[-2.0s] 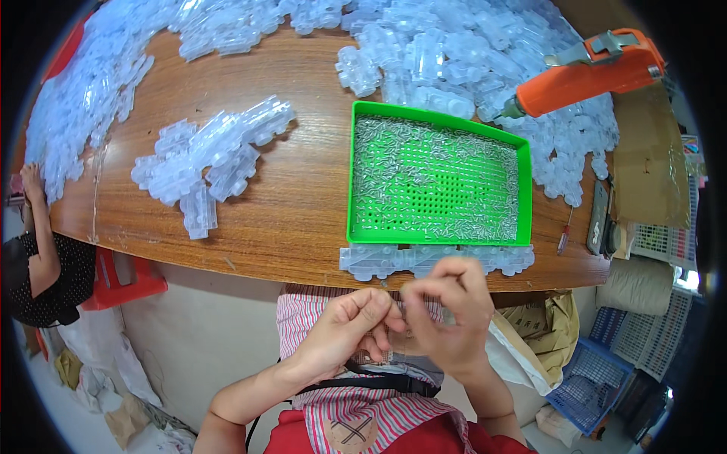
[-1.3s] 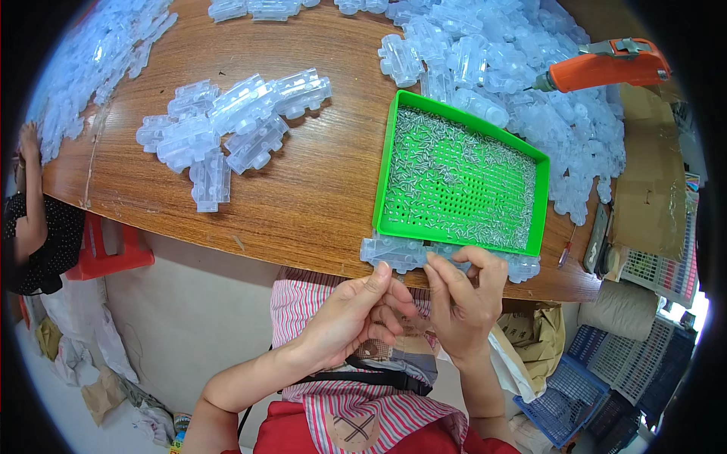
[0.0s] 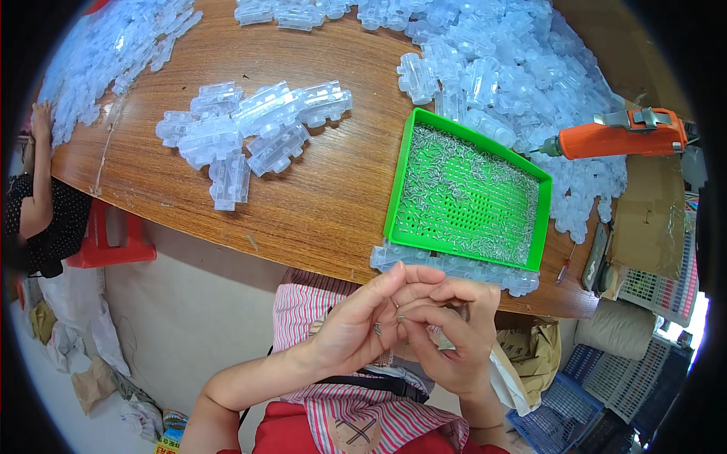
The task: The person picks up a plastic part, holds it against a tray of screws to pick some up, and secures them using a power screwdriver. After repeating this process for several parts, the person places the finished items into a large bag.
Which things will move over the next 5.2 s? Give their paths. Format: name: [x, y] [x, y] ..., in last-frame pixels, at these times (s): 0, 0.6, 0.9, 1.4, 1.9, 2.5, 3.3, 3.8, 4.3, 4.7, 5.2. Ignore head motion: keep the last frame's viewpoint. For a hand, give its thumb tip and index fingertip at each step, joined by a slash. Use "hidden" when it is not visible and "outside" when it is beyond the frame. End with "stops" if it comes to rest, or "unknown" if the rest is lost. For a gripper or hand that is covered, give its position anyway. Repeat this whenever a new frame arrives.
handful of small screws: [377, 329] [332, 326] [334, 322] [363, 325] [359, 338] [331, 337] hidden hidden hidden hidden hidden
left hand: [387, 263]/[438, 274] [322, 276]/[368, 283] [324, 271]/[369, 272] [343, 257]/[412, 258] [359, 273]/[414, 278] [335, 277]/[385, 280] [433, 115]/[458, 120] [468, 113]/[476, 122] [482, 99]/[465, 116] [475, 126]/[468, 131] [392, 266]/[365, 228]
right hand: [412, 325]/[418, 314] [423, 293]/[428, 283] [417, 288]/[419, 278] [409, 326]/[410, 306] [400, 320]/[398, 302] [397, 275]/[393, 259] unknown

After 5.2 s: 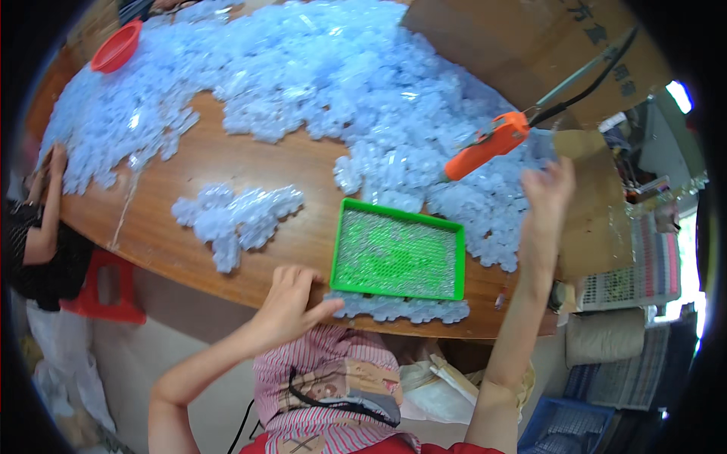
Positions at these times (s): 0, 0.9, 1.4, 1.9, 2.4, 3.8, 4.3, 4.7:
orange power screwdriver: [488, 146] [469, 175] [449, 265] [420, 324] [407, 333] [416, 326] [397, 323] [394, 335]
clear plastic part: [348, 304] [335, 309] [337, 340] [349, 343] [352, 344] [354, 338] stops
left hand: [337, 306]/[318, 281] [340, 320]/[314, 299] [341, 347]/[337, 339] [351, 345]/[353, 341] [353, 344]/[353, 341] [353, 344]/[351, 333] [359, 342]/[352, 333] [361, 345]/[352, 337]
right hand: [527, 172]/[556, 158] [464, 155]/[454, 147] [450, 263]/[422, 237] [444, 354]/[392, 311] [427, 376]/[384, 317] [458, 373]/[397, 310] [423, 365]/[377, 313] [411, 378]/[373, 329]

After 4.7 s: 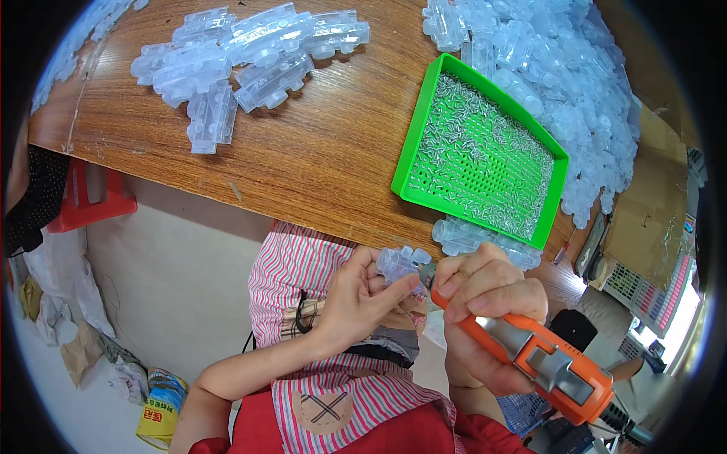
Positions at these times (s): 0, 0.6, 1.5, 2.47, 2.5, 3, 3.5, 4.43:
orange power screwdriver: [527, 350] [588, 345] [548, 336] [524, 336] [541, 325] [639, 235] [634, 257] [635, 272]
clear plastic part: [403, 268] [405, 265] [393, 261] [391, 261] [393, 259] [387, 69] [324, 9] [352, 69]
small heap of clear plastic parts: [239, 66] [239, 66] [239, 66] [239, 66] [239, 66] [239, 66] [188, 59] [160, 49]
left hand: [410, 279]/[397, 263] [406, 270]/[399, 255] [395, 270]/[378, 258] [399, 273]/[396, 253] [399, 273]/[395, 253] [387, 84]/[386, 75] [329, 17]/outside [440, 243]/[454, 220]
right hand: [523, 417]/[477, 307] [587, 403]/[568, 279] [546, 376]/[494, 268] [501, 373]/[462, 260] [519, 364]/[470, 253] [654, 229]/[618, 172] [648, 261]/[617, 202] [643, 282]/[612, 212]

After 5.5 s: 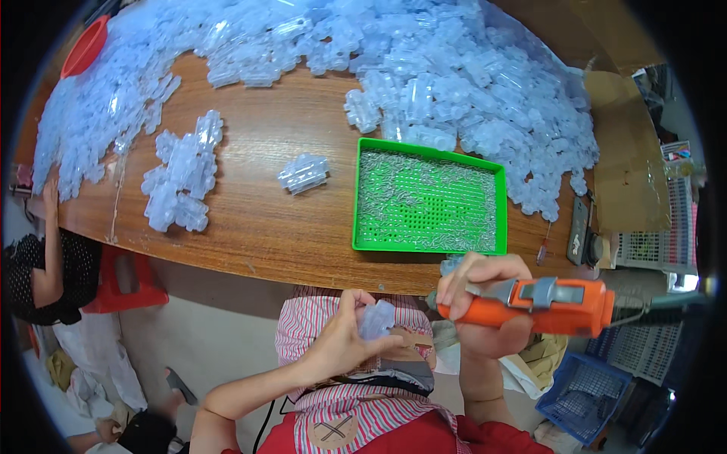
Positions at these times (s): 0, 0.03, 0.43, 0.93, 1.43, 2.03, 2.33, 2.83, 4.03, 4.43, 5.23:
orange power screwdriver: [527, 306] [520, 308] [495, 315] [463, 320] [448, 335] [505, 314] [475, 314] [462, 329] [471, 314] [455, 334] [561, 260]
clear plastic part: [376, 320] [377, 317] [380, 308] [381, 307] [383, 306] [384, 303] [382, 298] [382, 297] [376, 305] [377, 305] [334, 277]
left hand: [397, 340]/[375, 304] [398, 337]/[376, 304] [384, 306]/[386, 305] [384, 308]/[384, 309] [385, 307]/[381, 308] [383, 309]/[376, 296] [384, 306]/[373, 297] [386, 308]/[375, 297] [386, 306]/[377, 301] [387, 306]/[375, 302] [352, 285]/[331, 264]
right hand: [534, 319]/[471, 262] [529, 323]/[466, 266] [507, 344]/[443, 277] [454, 351]/[411, 290] [411, 363]/[392, 295] [515, 346]/[449, 274] [467, 347]/[416, 276] [423, 350]/[406, 298] [479, 349]/[416, 279] [432, 375]/[404, 305] [583, 272]/[524, 218]

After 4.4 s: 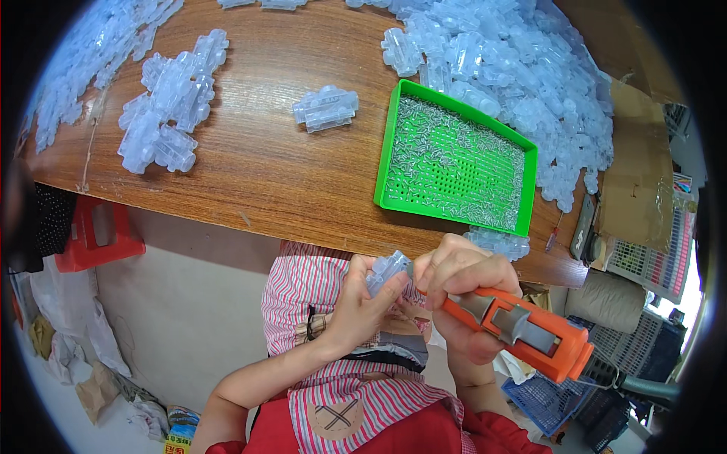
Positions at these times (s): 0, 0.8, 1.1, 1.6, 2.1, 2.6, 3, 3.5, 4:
orange power screwdriver: [511, 327] [618, 265] [617, 229] [624, 252] [607, 255] [572, 312] [547, 311] [522, 321] [510, 329]
clear plastic part: [389, 272] [350, 237] [319, 138] [319, 147] stops
clear plastic part: [482, 239] [482, 239] [482, 239] [495, 244] [466, 261] [393, 284] [392, 278] [394, 277] [396, 274]
left hand: [401, 275]/[385, 268] [370, 249]/[346, 221] [332, 149]/[300, 120] [458, 265]/[477, 244] [452, 277]/[469, 238] [401, 285]/[396, 277] [397, 275]/[395, 275] [399, 278]/[393, 279] [402, 277]/[394, 276]
right hand: [484, 373]/[449, 285] [636, 283]/[590, 213] [627, 228]/[589, 183] [630, 252]/[597, 205] [611, 251]/[581, 205] [588, 346]/[529, 260] [563, 356]/[493, 267] [514, 368]/[464, 275] [483, 377]/[442, 273]

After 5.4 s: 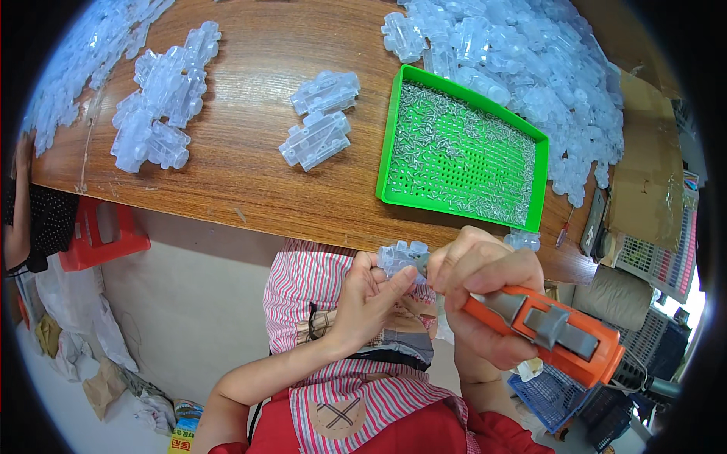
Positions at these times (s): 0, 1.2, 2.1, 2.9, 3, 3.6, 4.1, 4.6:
orange power screwdriver: [536, 329] [565, 300] [533, 329] [589, 200] [580, 152] [578, 33] stops
clear plastic part: [403, 261] [381, 274] [396, 266] [354, 242] [333, 195] [310, 142] [326, 142] [326, 142]
clear plastic part: [523, 241] [523, 241] [523, 241] [523, 241] [523, 241] [523, 241] [505, 261] [418, 280]
left hand: [407, 272]/[396, 261] [388, 279]/[381, 263] [404, 275]/[391, 264] [367, 255]/[347, 230] [349, 218]/[318, 180] [299, 149]/[273, 132] [432, 274]/[436, 247] [425, 284]/[428, 265]
right hand: [468, 323]/[471, 285] [596, 368]/[545, 262] [500, 386]/[464, 281] [648, 246]/[587, 145] [631, 182]/[592, 117] [539, 243]/[564, 219] [476, 283]/[542, 251] [586, 82]/[619, 73]

